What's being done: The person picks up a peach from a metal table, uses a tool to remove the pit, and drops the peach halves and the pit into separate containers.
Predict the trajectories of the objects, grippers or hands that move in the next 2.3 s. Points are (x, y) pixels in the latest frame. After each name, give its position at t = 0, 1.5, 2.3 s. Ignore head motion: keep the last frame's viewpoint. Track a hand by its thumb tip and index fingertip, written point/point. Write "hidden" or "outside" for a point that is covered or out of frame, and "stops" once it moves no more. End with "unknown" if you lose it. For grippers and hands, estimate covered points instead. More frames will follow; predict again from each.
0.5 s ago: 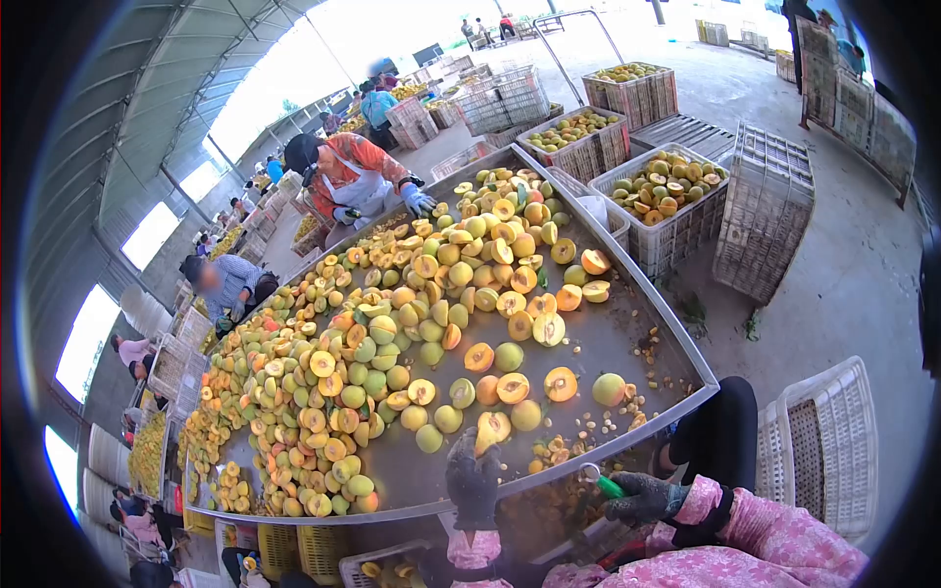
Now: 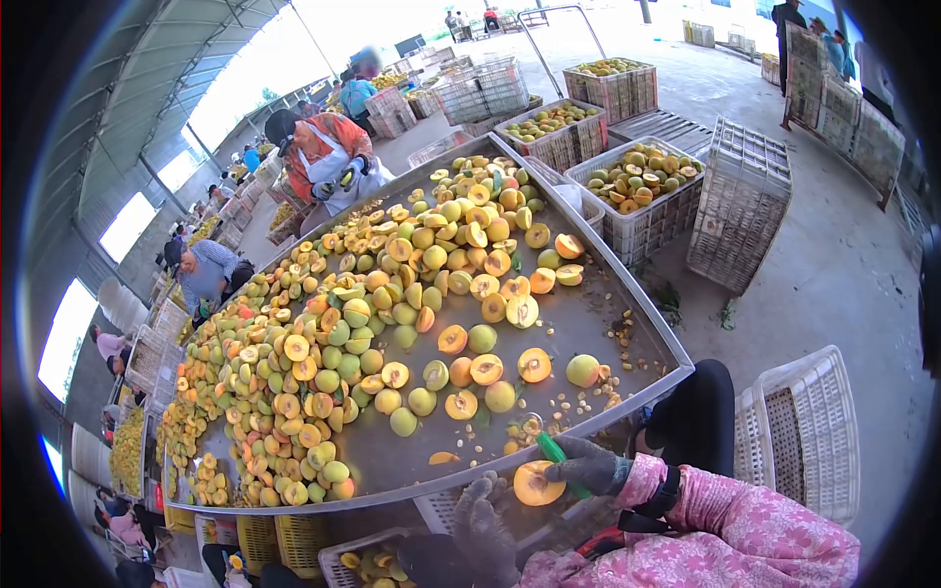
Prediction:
yellow peach half: (537, 484) (485, 511) (481, 515)
green-handled pitting tool: (550, 447) (520, 509) (515, 519)
left hand: (496, 498)/(492, 479) (462, 502)/(481, 479) (478, 509)/(471, 486)
right hand: (542, 468)/(529, 451) (527, 521)/(535, 511) (519, 538)/(522, 524)

